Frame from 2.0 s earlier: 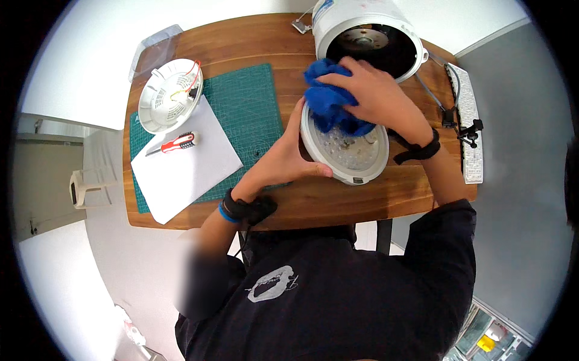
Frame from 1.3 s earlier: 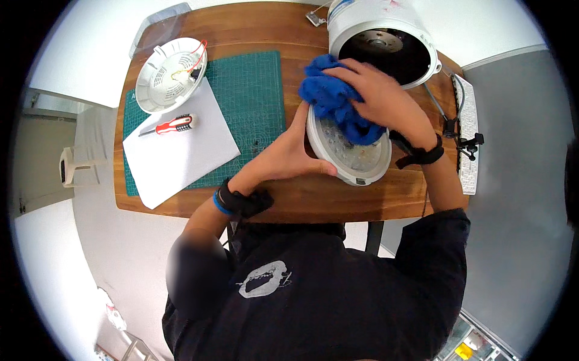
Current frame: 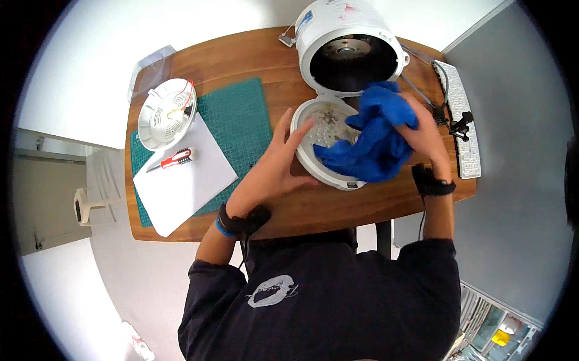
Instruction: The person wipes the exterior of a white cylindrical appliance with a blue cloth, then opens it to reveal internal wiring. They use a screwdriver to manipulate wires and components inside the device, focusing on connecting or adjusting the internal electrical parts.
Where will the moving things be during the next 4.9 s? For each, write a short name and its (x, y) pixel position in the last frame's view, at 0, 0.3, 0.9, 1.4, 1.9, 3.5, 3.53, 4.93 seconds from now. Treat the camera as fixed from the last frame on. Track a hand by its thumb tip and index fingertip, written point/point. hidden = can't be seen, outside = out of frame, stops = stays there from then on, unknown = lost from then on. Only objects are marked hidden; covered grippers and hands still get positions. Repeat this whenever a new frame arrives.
white rice cooker: (348, 68) (344, 65) (368, 68) (370, 60) (364, 54) (280, 47) (277, 48) (280, 61)
blue cloth: (375, 135) (393, 142) (442, 118) (381, 162) (373, 145) (311, 76) (304, 77) (334, 78)
left hand: (315, 182)/(313, 120) (312, 159)/(315, 131) (353, 114)/(319, 33) (368, 83)/(324, 32) (373, 72)/(342, 24) (292, 93)/(284, 35) (290, 94)/(280, 37) (291, 90)/(289, 35)
right hand: (391, 122)/(390, 95) (418, 140)/(410, 112) (483, 134)/(477, 121) (388, 149)/(387, 127) (383, 116)/(394, 92) (336, 84)/(327, 46) (333, 84)/(323, 47) (336, 81)/(349, 46)

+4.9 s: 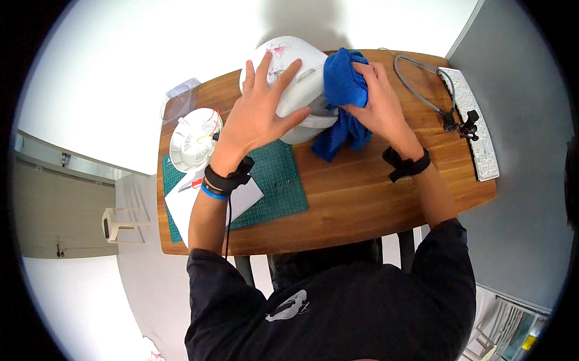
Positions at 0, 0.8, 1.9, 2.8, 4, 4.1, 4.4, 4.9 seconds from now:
white rice cooker: (294, 88) (294, 87) (302, 80) (299, 76) (291, 90) (291, 90) (293, 92) (290, 98)
blue cloth: (344, 99) (350, 106) (332, 132) (339, 122) (344, 120) (345, 117) (346, 116) (346, 109)
left hand: (306, 113)/(299, 65) (308, 106)/(300, 61) (292, 100)/(262, 50) (314, 101)/(259, 61) (272, 122)/(278, 56) (275, 126)/(286, 54) (279, 137)/(291, 62) (311, 116)/(292, 61)
right hand: (346, 102)/(353, 68) (348, 97)/(355, 73) (343, 137)/(350, 94) (352, 116)/(358, 83) (350, 89)/(344, 84) (349, 90)/(343, 83) (348, 95)/(348, 75) (345, 108)/(349, 73)

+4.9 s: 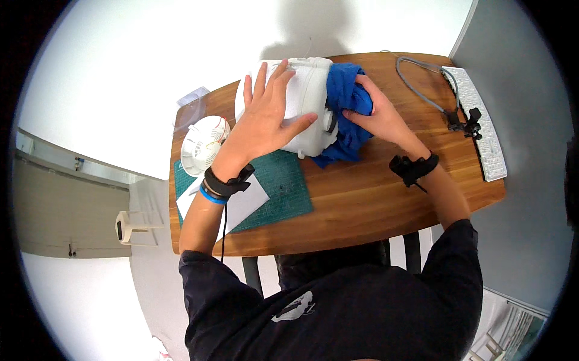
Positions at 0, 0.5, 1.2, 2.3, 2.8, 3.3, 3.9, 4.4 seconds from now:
white rice cooker: (289, 105) (290, 106) (292, 105) (294, 92) stops
blue cloth: (346, 113) (351, 107) (352, 149) (336, 145) (365, 86) (356, 103) (351, 118) (374, 126)
left hand: (311, 121)/(290, 69) (310, 123)/(296, 76) (308, 128)/(294, 76) (319, 80)/(298, 55) (313, 82)/(295, 55) (315, 90)/(295, 59) (321, 94)/(298, 63) (326, 92)/(302, 62)
right hand: (346, 112)/(348, 77) (348, 93)/(344, 71) (351, 141)/(339, 122) (354, 153)/(340, 133) (371, 96)/(369, 64) (352, 111)/(344, 86) (348, 118)/(343, 105) (388, 128)/(384, 99)

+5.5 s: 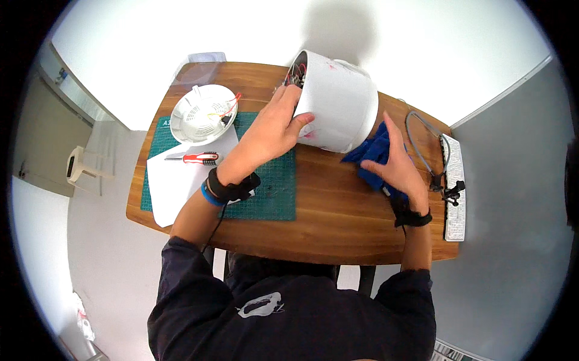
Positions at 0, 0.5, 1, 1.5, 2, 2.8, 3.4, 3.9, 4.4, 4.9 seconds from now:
white rice cooker: (331, 102) (331, 113) (352, 125) (344, 126) (341, 130) (346, 139) (354, 138) stops
blue cloth: (374, 161) (395, 167) (399, 175) stops
stars-and-stripes screwdriver: (197, 158) (197, 158) (197, 158) (197, 158) (197, 158) (209, 157) (199, 134) (376, 158) (466, 128) (471, 129)
left hand: (309, 116)/(305, 97) (322, 146)/(344, 131) (330, 160)/(354, 148) (306, 166)/(310, 154) (285, 165)/(298, 147) (199, 162)/(210, 147) (190, 141)/(209, 116) (346, 194)/(379, 193) (363, 153)/(375, 146) (367, 149)/(376, 142)
right hand: (363, 165)/(383, 116) (401, 194)/(401, 173) (397, 189)/(401, 169) (402, 157)/(407, 137) (374, 176)/(392, 134) (382, 188)/(402, 145) (405, 177)/(422, 146) (355, 205)/(370, 150) (453, 130)/(460, 108) (457, 124)/(464, 107)

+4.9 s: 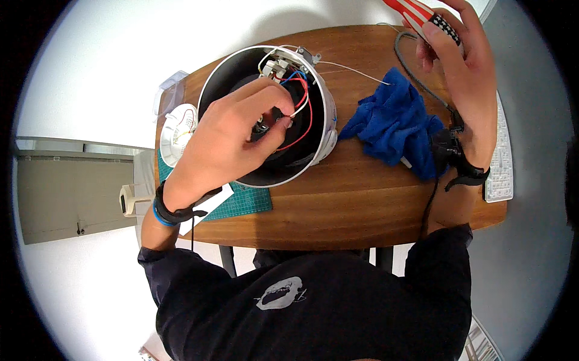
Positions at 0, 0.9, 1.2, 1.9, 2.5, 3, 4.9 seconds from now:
stars-and-stripes screwdriver: (420, 16) (359, 14) (341, 58) (374, 19) (341, 60) (290, 57) hidden
metal bracket with white wires: (308, 57) (308, 57) (334, 81) (372, 29) (339, 35) (186, 58) (144, 103)
left hand: (287, 125)/(287, 114) (290, 149)/(295, 137) (273, 160)/(280, 152) (247, 109)/(251, 84) (321, 61)/(324, 22) (186, 72)/(178, 52) (183, 94)/(183, 70)
right hand: (423, 25)/outside (384, 51)/(365, 30) (338, 91)/(333, 68) (376, 53)/(381, 33) (345, 77)/(354, 62) (349, 84)/(351, 79) (416, 78)/(410, 67)

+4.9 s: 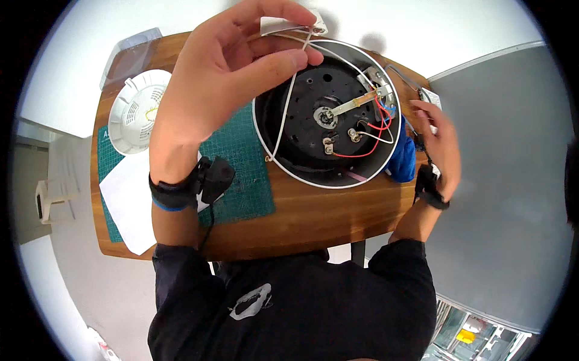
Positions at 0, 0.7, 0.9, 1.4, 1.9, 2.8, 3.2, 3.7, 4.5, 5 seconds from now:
metal bracket with white wires: (291, 24) (320, 31) (319, 41) (322, 61) (309, 80) (322, 81) (311, 82) (309, 86) (321, 100) (321, 100)
left hand: (309, 52)/(306, 21) (336, 67)/(337, 26) (340, 72)/(340, 36) (320, 74)/(335, 54) (291, 96)/(317, 82) (309, 103)/(331, 89) (303, 103)/(312, 91) (299, 102)/(306, 92) (322, 163)/(328, 151) (320, 162)/(330, 160)
right hand: (418, 113)/(414, 103) (332, 157)/(320, 134) (336, 152)/(329, 136) (366, 145)/(378, 139) (383, 140)/(385, 128) (371, 149)/(373, 135) (355, 166)/(357, 155) (349, 167)/(354, 158) (376, 139)/(384, 126) (374, 143)/(380, 132)

